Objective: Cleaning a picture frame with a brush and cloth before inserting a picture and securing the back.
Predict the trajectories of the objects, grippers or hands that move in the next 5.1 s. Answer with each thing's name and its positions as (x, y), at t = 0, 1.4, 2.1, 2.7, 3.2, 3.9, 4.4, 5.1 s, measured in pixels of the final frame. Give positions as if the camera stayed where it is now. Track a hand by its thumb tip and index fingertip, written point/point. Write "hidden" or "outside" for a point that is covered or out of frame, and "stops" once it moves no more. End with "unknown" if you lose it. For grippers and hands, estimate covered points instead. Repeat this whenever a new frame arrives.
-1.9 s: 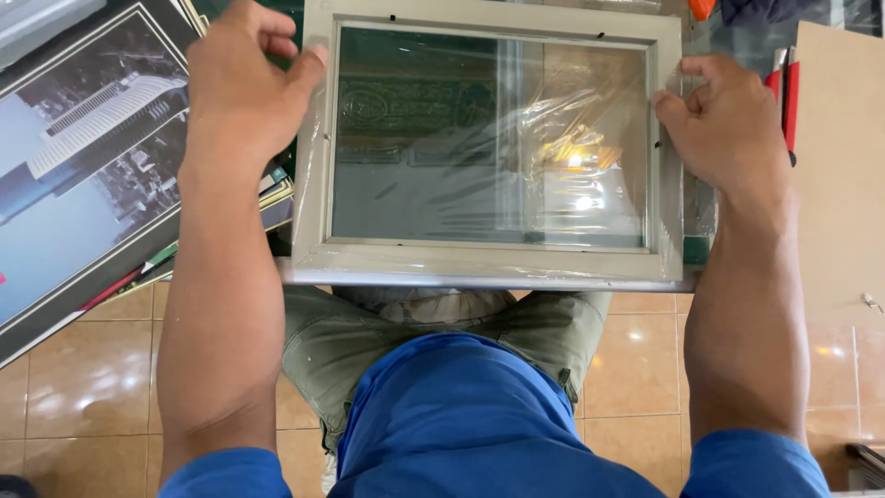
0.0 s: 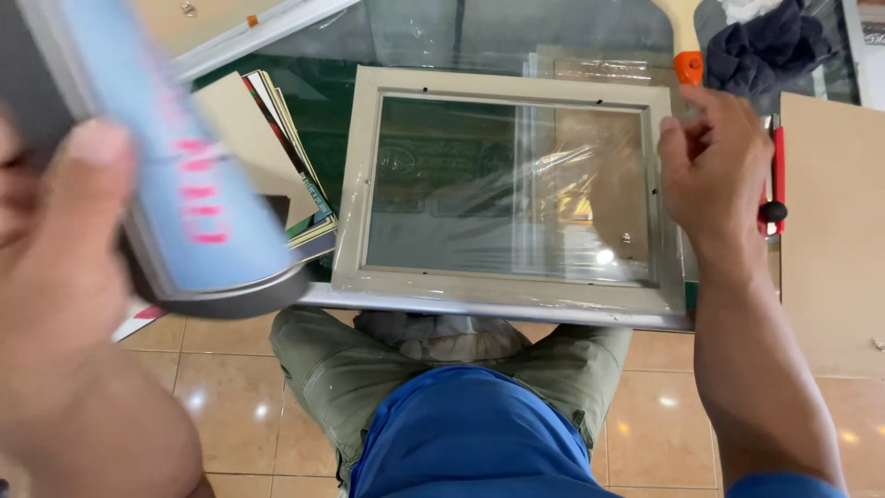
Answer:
city tower print: (159, 159) (440, 168) (502, 149) (500, 168) (501, 162) stops
clear plastic wrap: (526, 187) hidden hidden hidden hidden (519, 52) (523, 69) (526, 99)
left hand: (174, 122)/(166, 90) (251, 116)/(280, 71) (344, 141)/(353, 126) (385, 185)/(374, 132) (380, 186)/(375, 133) (386, 50)/(354, 9) (413, 59)/(380, 5) (412, 102)/(408, 75)
right hand: (667, 128)/(674, 101) (625, 201)/(608, 178) (683, 152)/(669, 135) (624, 196)/(627, 167) (621, 196)/(627, 163) (682, 53)/(673, 40) (676, 48)/(651, 31) (709, 82)/(695, 43)

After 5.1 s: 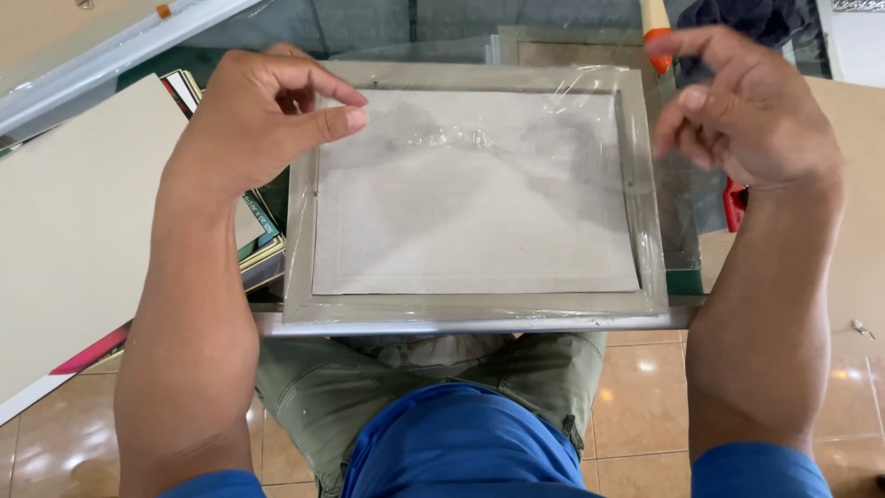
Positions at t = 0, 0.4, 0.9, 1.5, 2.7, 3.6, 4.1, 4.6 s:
clear plastic wrap: (491, 118) (481, 129) (470, 183) (471, 189) (471, 189) (468, 191) (462, 192) (469, 187)
left hand: (368, 128)/(362, 99) (393, 118)/(379, 57) (342, 243)/(353, 241) (459, 320)/(446, 247) (446, 310)/(444, 270) (437, 319)/(465, 272) (431, 310)/(441, 257) (517, 305)/(499, 233)
right hand: (680, 96)/(665, 54) (600, 162)/(585, 89) (589, 245)/(595, 245) (502, 333)/(500, 259) (511, 308)/(525, 266) (520, 211)/(449, 187) (566, 275)/(590, 271) (562, 269)/(586, 241)

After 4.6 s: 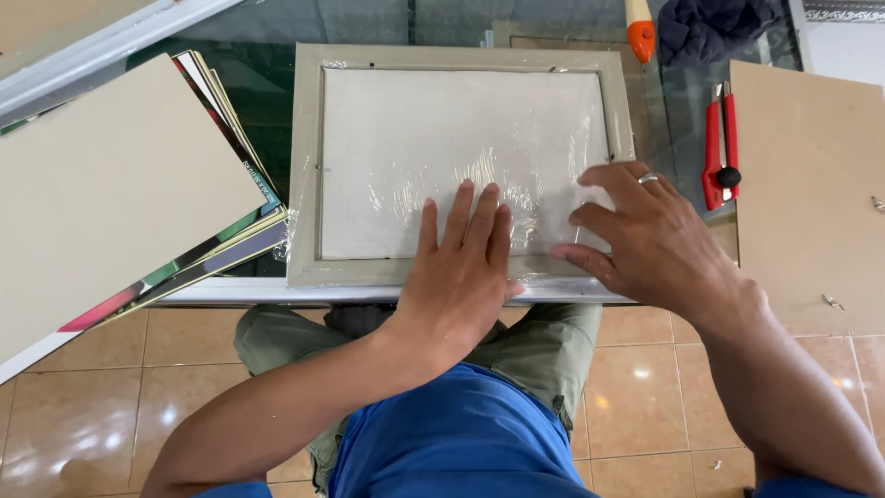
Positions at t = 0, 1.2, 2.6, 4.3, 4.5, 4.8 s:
brown backing board: (813, 199) (813, 199) (813, 199) hidden (639, 110) (470, 163)
clear plastic wrap: (467, 166) (462, 161) (471, 164) (464, 159) (400, 176) hidden
left hand: (514, 281)/(496, 210) (501, 281)/(533, 225) (514, 278)/(501, 219) (511, 279)/(514, 228) (504, 278)/(506, 226) (497, 283)/(496, 260)
right hand: (557, 244)/(581, 218) (581, 185)/(566, 190) (596, 216)/(588, 211) unknown

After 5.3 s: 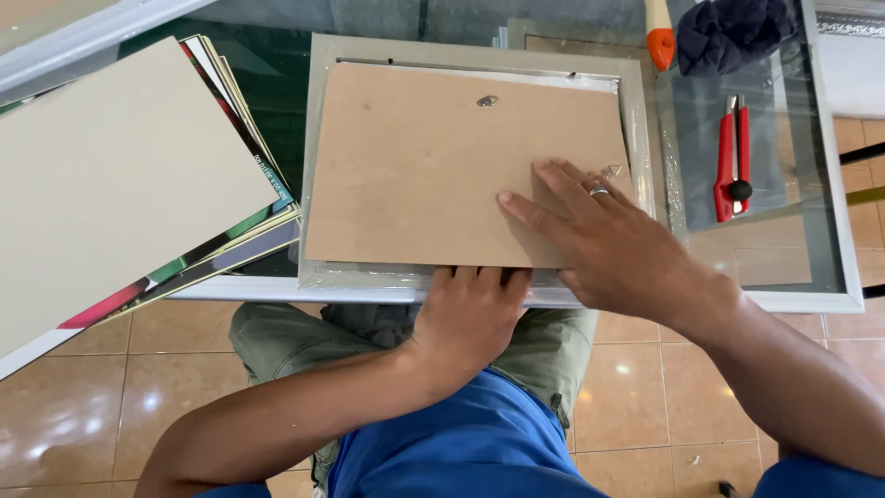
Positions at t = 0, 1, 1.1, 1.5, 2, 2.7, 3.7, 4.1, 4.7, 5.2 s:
left hand: (511, 286)/(519, 251) (521, 336)/(528, 289) (509, 340)/(509, 298) (406, 246)/(356, 174) (400, 242)/(356, 191) (404, 68)/(405, 51) (390, 59)/(393, 67) (421, 242)/(409, 245) (396, 254)/(389, 257) (403, 246)/(389, 246)
right hand: (575, 267)/(512, 199) (553, 269)/(533, 192) (545, 268)/(532, 196) (584, 236)/(611, 169) (561, 273)/(577, 207) (575, 269)/(579, 267) (583, 265)/(585, 268) (604, 103)/(600, 78) (592, 85)/(588, 83) (607, 76)/(607, 61)

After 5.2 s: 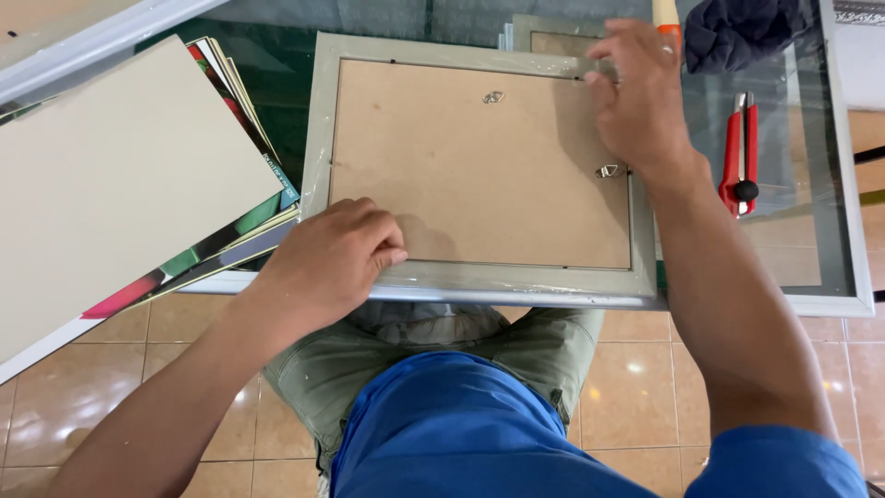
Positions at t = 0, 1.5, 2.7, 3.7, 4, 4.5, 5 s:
white ornate picture frame: (478, 163) (478, 163) (478, 163) (478, 163) (478, 163) (483, 173) (495, 170)
brown backing board: (478, 163) (478, 163) (478, 163) (478, 163) (478, 163) (483, 173) (495, 170)
left hand: (396, 246)/(382, 246) (325, 172)/(325, 177) (405, 96)/(392, 83) (388, 260)/(381, 271) (392, 262)/(380, 271) (329, 194)/(288, 181) (363, 196)/(298, 175)
right hand: (604, 76)/(603, 61) (632, 190)/(641, 194) (572, 121)/(579, 99) (563, 273)/(570, 281) (563, 273)/(567, 285) (656, 206)/(669, 194) (637, 215)/(637, 186)

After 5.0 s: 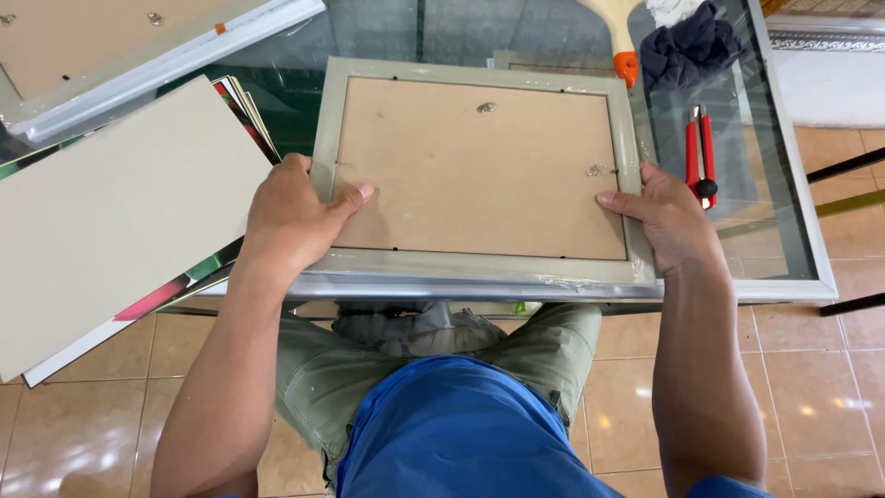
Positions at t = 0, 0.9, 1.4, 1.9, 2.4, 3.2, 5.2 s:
white ornate picture frame: (481, 166) (500, 197) (502, 187) (480, 188) (480, 168) (474, 177) (640, 386)
city tower print: hidden (505, 197) (500, 189) (479, 184) (483, 167) (477, 174) (639, 388)
clear plastic wrap: hidden (498, 204) (500, 193) (479, 187) (486, 167) (477, 177) (640, 386)
left hand: (366, 194)/(307, 180) (273, 218)/(248, 105) (348, 248)/(357, 230) (359, 233)/(365, 217) (461, 298)/(457, 309) (463, 305)/(446, 306) (422, 220)/(405, 171)
right hand: (610, 200)/(609, 177) (757, 233)/(781, 210) (617, 284)/(691, 278) (624, 323)/(600, 279) (600, 133)/(645, 75) (707, 225)/(744, 156) (680, 484)/(672, 454)

